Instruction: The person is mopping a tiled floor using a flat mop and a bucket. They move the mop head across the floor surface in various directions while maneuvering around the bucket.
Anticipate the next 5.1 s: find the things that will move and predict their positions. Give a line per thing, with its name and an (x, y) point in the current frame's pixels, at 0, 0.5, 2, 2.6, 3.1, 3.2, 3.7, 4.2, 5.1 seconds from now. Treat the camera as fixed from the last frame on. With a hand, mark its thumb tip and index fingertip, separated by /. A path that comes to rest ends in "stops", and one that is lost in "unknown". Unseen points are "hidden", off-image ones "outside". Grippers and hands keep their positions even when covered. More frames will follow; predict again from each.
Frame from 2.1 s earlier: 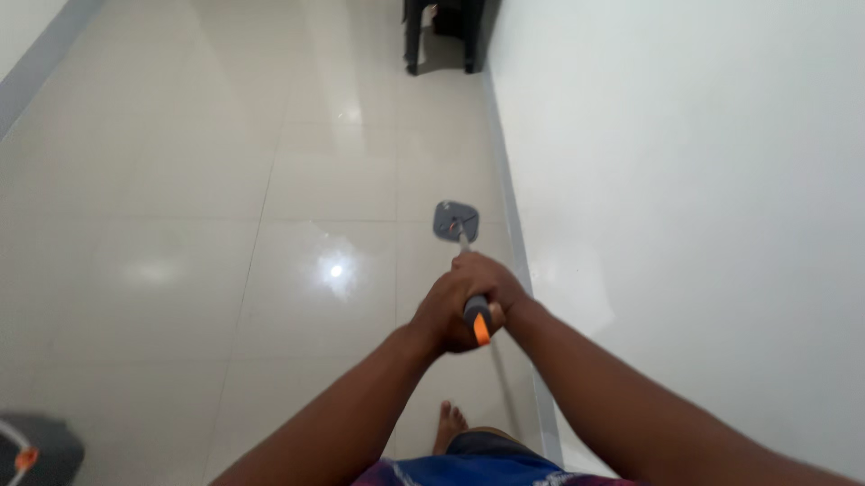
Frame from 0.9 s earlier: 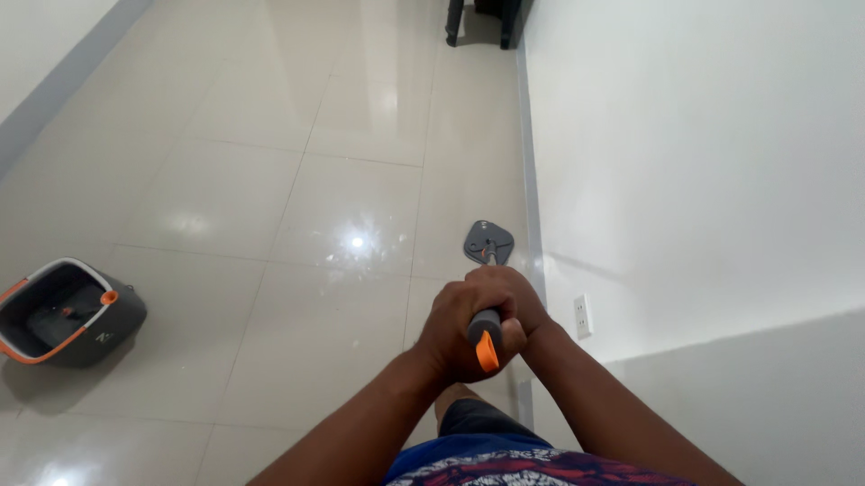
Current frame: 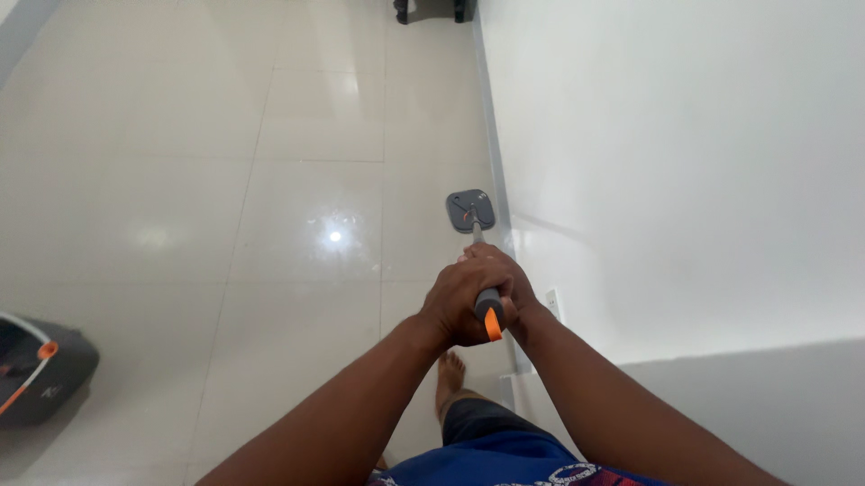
gray flat mop with orange loop: (472, 213) (467, 184) (511, 180) (524, 157) (508, 192) (501, 198) (450, 262) (444, 248) (438, 223)
left hand: (507, 305)/(497, 297) (503, 252)/(499, 243) (554, 280)/(549, 267) (552, 215)/(548, 208) (539, 291)/(530, 282) (524, 311)/(515, 303) (461, 390)/(457, 379) (504, 365)/(488, 348) (480, 341)/(475, 332)
right hand: (468, 262)/(465, 262) (477, 206)/(466, 212) (506, 242)/(501, 239) (520, 189)/(511, 187) (492, 256)/(494, 252) (480, 263)/(487, 266) (430, 326)/(441, 325) (437, 324)/(444, 309) (442, 295)/(439, 285)

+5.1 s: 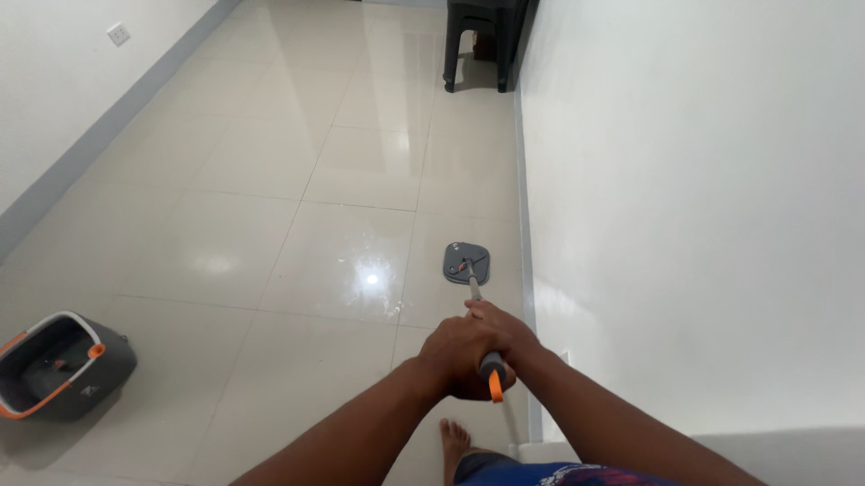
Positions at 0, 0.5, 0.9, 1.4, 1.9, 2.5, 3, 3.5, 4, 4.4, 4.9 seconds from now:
gray flat mop with orange loop: (468, 266) (458, 269) (448, 287) (442, 291) (436, 264) (431, 276) (422, 265) (413, 249) (424, 248) (431, 257) (430, 273)
left hand: (500, 375)/(496, 368) (509, 441)/(514, 414) (508, 439)/(495, 419) (467, 365)/(455, 356) (476, 398)/(473, 386) (476, 460)/(478, 429) (477, 364)/(471, 351) (461, 355)/(461, 347) (461, 400)/(464, 382) (470, 448)/(474, 426) (490, 476)/(481, 448)
right hand: (467, 333)/(466, 324) (487, 331)/(469, 336) (457, 368)/(456, 332) (421, 341)/(417, 314) (439, 336)/(441, 320) (453, 370)/(444, 341) (433, 331)/(435, 309) (424, 312)/(424, 314) (443, 305)/(434, 336) (453, 332)/(442, 367) (438, 367)/(447, 375)

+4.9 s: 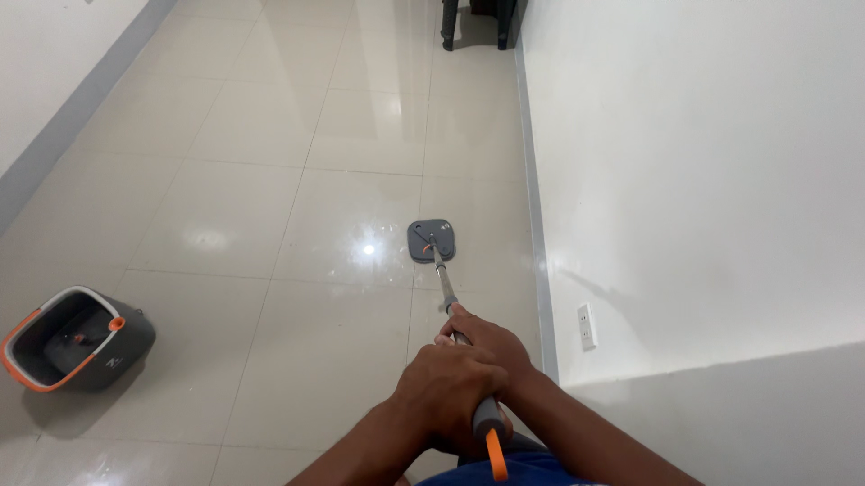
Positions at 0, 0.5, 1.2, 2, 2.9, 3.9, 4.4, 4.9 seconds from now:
gray flat mop with orange loop: (432, 243) (429, 242) (423, 210) (418, 223) (420, 266) (390, 277) (393, 297) (329, 209)
left hand: (492, 432)/(483, 407) (511, 388)/(498, 375) (476, 325)/(471, 320) (467, 372)/(462, 358) (480, 416)/(471, 403) (477, 416)/(455, 406) (436, 432)/(429, 423) (364, 302)/(367, 292)
right hand: (440, 334)/(447, 341) (453, 317)/(454, 332) (434, 270)/(430, 281) (419, 308)/(432, 307) (434, 351)/(438, 340) (413, 359)/(422, 342) (400, 365)/(405, 360) (351, 262)/(347, 251)

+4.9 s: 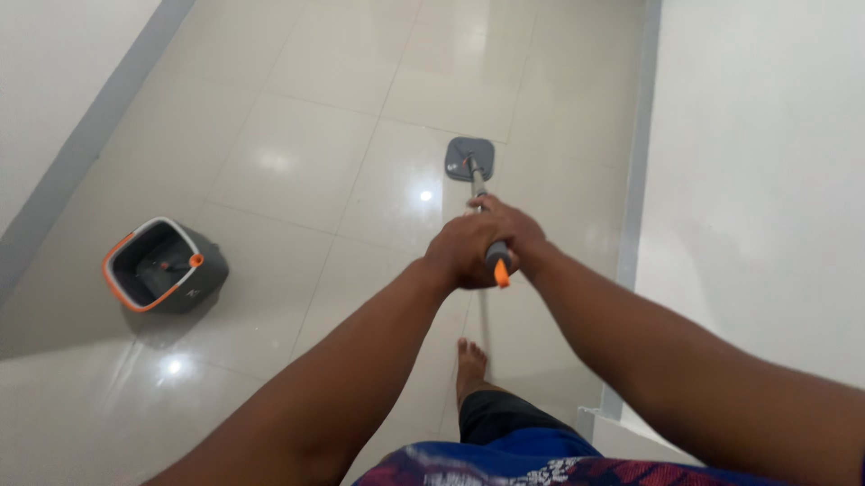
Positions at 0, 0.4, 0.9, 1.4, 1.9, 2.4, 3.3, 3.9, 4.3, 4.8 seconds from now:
gray flat mop with orange loop: (470, 162) (454, 171) (496, 218) (447, 192) (358, 116) (373, 111) (417, 166) (335, 89) (304, 46) (313, 79)
left hand: (507, 257)/(508, 248) (474, 265)/(470, 257) (519, 329)/(513, 319) (466, 282)/(461, 275) (373, 207)/(374, 201) (374, 205)/(373, 198) (445, 266)/(441, 257) (349, 163)/(347, 151) (319, 83)/(323, 89) (303, 125)/(305, 124)
right hand: (477, 217)/(468, 205) (449, 231)/(448, 226) (474, 290)/(480, 276) (433, 253)/(441, 251) (367, 189)/(376, 170) (366, 184)/(385, 178) (425, 254)/(430, 224) (345, 172)/(356, 144) (340, 126)/(368, 98) (316, 156)/(328, 126)

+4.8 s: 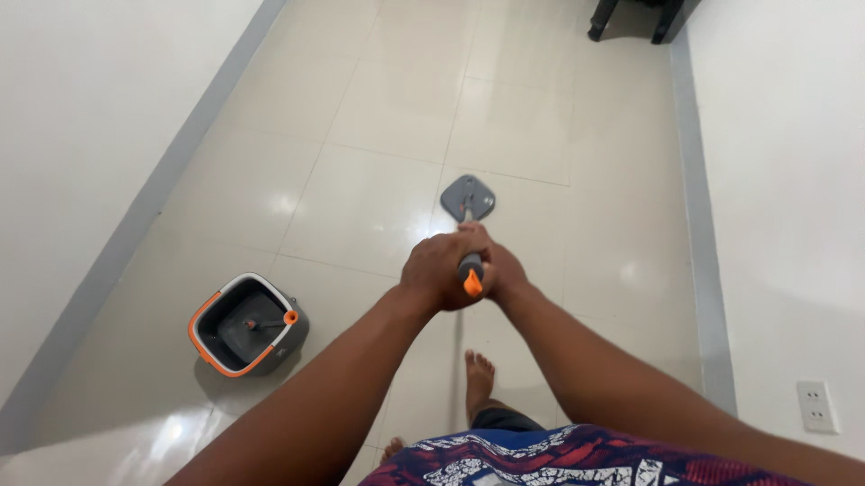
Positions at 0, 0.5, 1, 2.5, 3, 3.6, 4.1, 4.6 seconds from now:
gray flat mop with orange loop: (468, 201) (465, 266) (468, 236) (473, 274) (489, 241) (460, 149) (475, 176) (463, 267)
left hand: (488, 271)/(482, 263) (494, 412)/(485, 395) (481, 352)/(476, 341) (490, 429)/(488, 397) (527, 264)/(515, 285) (507, 182)/(496, 199) (523, 209)/(510, 245) (574, 296)/(551, 343)
right hand: (453, 267)/(460, 232) (455, 351)/(459, 326) (444, 306)/(452, 298) (446, 356)/(462, 349) (475, 283)/(462, 285) (468, 189)/(457, 199) (471, 232)/(457, 238) (466, 315)/(458, 314)

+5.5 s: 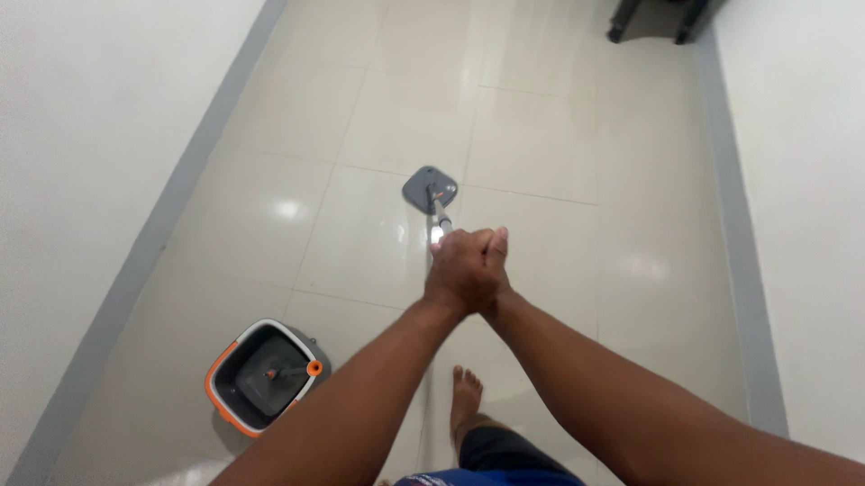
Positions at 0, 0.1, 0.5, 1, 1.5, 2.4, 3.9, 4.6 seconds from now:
gray flat mop with orange loop: (431, 192) (426, 177) (417, 165) (459, 212) (467, 208) (462, 160) (485, 169) (492, 191)
left hand: (500, 231)/(487, 263) (472, 211)/(465, 239) (456, 171)/(453, 201) (458, 220)/(455, 268) (504, 247)/(492, 283) (477, 182)/(473, 212) (524, 194)/(515, 216) (511, 228)/(498, 267)
right hand: (479, 230)/(445, 241) (427, 236)/(433, 229) (419, 208)/(421, 213) (423, 280)/(428, 269) (477, 256)/(451, 263) (437, 215)/(440, 227) (470, 210)/(471, 228) (451, 251)/(443, 265)

